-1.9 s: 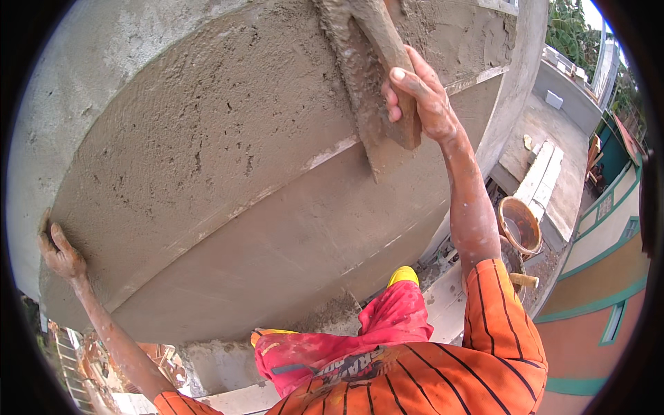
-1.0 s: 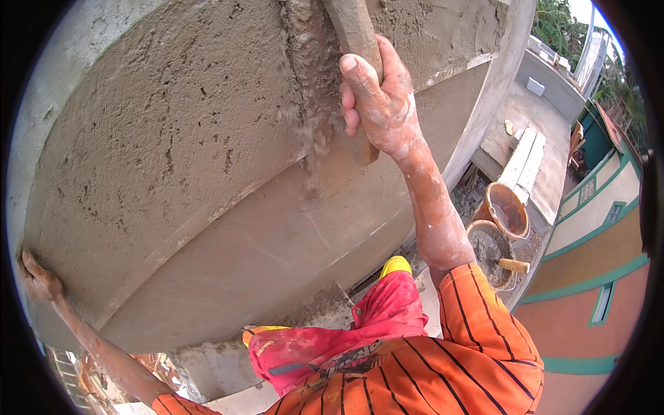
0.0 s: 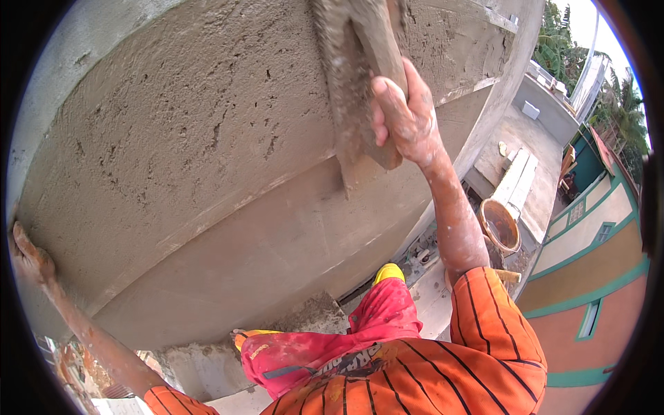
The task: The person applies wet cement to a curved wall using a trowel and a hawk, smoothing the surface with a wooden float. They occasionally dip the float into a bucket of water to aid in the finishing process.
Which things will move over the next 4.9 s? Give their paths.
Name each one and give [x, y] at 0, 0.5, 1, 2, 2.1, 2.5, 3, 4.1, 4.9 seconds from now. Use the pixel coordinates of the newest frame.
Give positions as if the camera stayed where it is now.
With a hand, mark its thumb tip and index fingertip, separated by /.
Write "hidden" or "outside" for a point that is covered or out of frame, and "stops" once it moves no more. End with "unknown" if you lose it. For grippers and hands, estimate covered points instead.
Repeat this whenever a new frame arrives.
long wooden plastering float: [359, 57] [359, 64] [133, 44] [174, 80] [137, 154] [436, 102] [92, 189] [332, 49] [350, 29]
right hand: [373, 75]/[374, 78] [368, 79]/[371, 82] [115, 123]/[155, 74] [194, 186]/[222, 149] [168, 226]/[184, 180] [466, 73]/[454, 77] [119, 255]/[128, 217] [334, 75]/[343, 71] [370, 45]/[375, 40]

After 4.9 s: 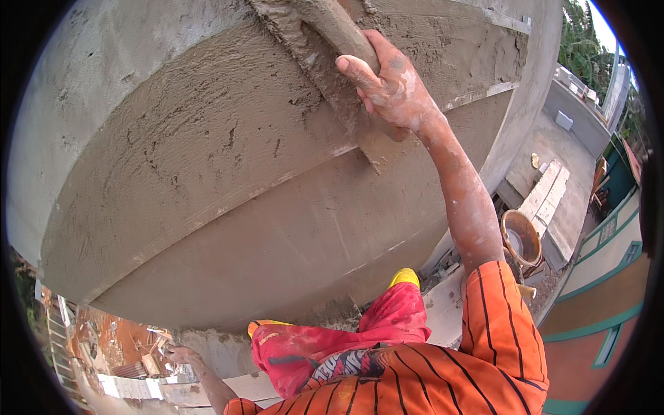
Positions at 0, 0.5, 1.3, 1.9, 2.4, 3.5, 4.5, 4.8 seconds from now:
long wooden plastering float: [332, 47] [399, 70] [375, 59] [377, 61] [386, 80] [311, 65] [323, 66] [287, 64]
left hand: [165, 345]/[166, 349] [182, 382]/[191, 385] [156, 354]/[162, 357] [163, 357]/[167, 357] [191, 331]/[191, 330] [223, 313]/[219, 312] [222, 302]/[219, 300] [220, 314]/[217, 313]
right hand: [344, 59]/[359, 53] [420, 100]/[400, 95] [389, 93]/[385, 93] [385, 91]/[384, 92] [386, 119]/[383, 114] [313, 78]/[326, 81] [327, 81]/[340, 83] [277, 66]/[306, 67]

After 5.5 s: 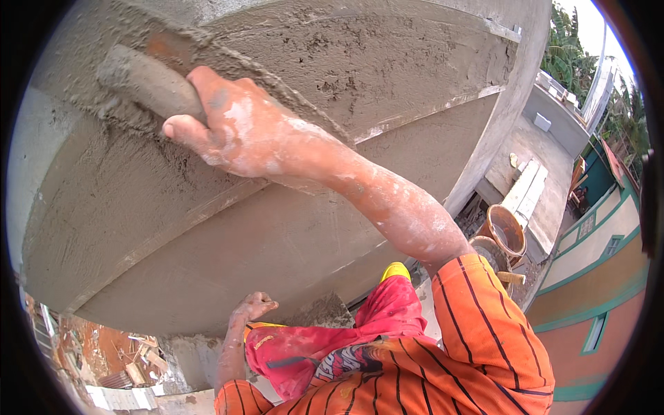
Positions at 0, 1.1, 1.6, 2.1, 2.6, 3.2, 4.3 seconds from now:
long wooden plastering float: [171, 88] [443, 112] [389, 233] [394, 232] [442, 230] [504, 206] [524, 184]
metal trowel with wooden handle: [502, 276] [502, 276] [502, 276] [502, 276] [496, 277] [556, 232] [517, 274]
left hand: [273, 303]/[265, 305] [281, 340]/[279, 338] [369, 296]/[356, 279] [364, 271]/[355, 261] [434, 247]/[422, 232] [491, 231]/[482, 210] [504, 204]/[500, 186]
right hand: [176, 124]/[216, 102] [457, 110]/[446, 115] [393, 242]/[389, 243] [391, 274]/[385, 263] [496, 285]/[497, 283] [556, 266]/[559, 262] [521, 302]/[525, 299]

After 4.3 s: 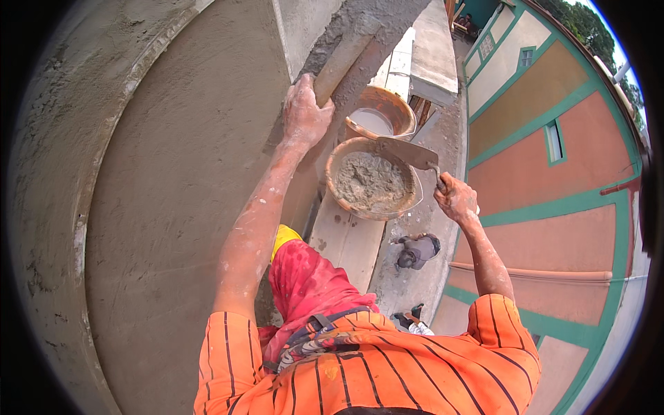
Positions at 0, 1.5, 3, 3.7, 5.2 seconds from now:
long wooden plastering float: [348, 57] [368, 230] [233, 280] [223, 295] [211, 291]
metal trowel with wooden handle: [417, 158] [439, 198] [380, 204] [392, 187] [410, 161]
left hand: [330, 102]/[313, 83] [311, 196]/[321, 187] [221, 298]/[219, 302] [221, 319]/[217, 318] [215, 315]/[212, 314]
right hand: [440, 192]/[445, 184] [439, 215]/[434, 209] [378, 129]/[377, 128] [404, 195]/[409, 184] [410, 180]/[421, 174]

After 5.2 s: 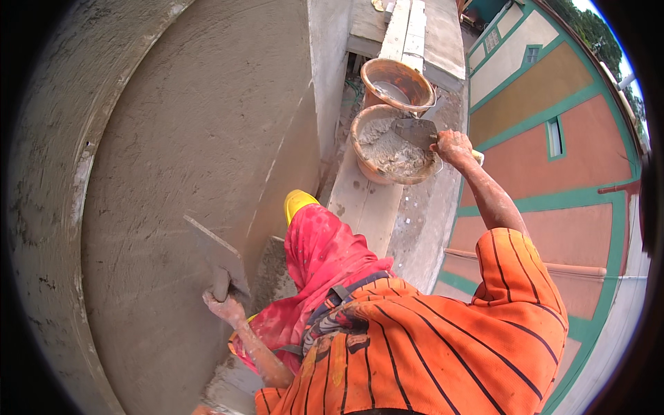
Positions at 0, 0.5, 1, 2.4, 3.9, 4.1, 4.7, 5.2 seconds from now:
long wooden plastering float: [218, 261] [218, 256] [217, 257] [208, 282] [189, 301] [191, 288] [186, 297] [189, 294]
metal trowel with wooden handle: [423, 135] [403, 155] [406, 147] [318, 95] [73, 286] [43, 222] [347, 413] [407, 107]
left hand: [222, 288]/[218, 287] [223, 282]/[217, 280] [225, 283]/[218, 278] [224, 272]/[219, 255] [197, 282]/[190, 270] [201, 278]/[194, 264] [193, 292]/[186, 275] [205, 288]/[184, 277]
right hand: [430, 149]/[440, 144] [415, 163]/[425, 159] [415, 161]/[427, 158] [365, 116]/[361, 100] [81, 346]/[81, 315] [45, 293]/[47, 253] outside [446, 115]/[453, 113]

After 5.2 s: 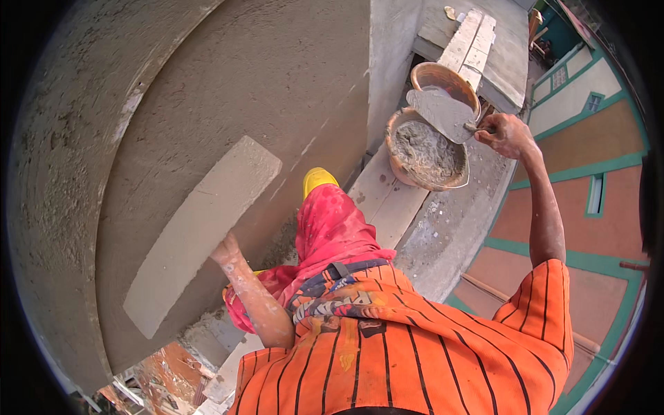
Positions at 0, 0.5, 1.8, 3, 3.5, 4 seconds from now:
long wooden plastering float: [197, 230] [203, 220] [204, 207] [213, 192] [193, 216] [197, 214]
metal trowel with wooden handle: [449, 117] [435, 166] [230, 337] [119, 10] outside [66, 64]
left hand: [213, 229]/[198, 215] [222, 222]/[196, 209] [220, 184]/[221, 167] [217, 188]/[218, 171] [209, 208]/[208, 190] [204, 209]/[203, 191]
right hand: [478, 131]/[486, 131] [451, 174]/[455, 172] [224, 210]/[226, 194] outside [186, 367]/[179, 345] [98, 61]/[119, 83]

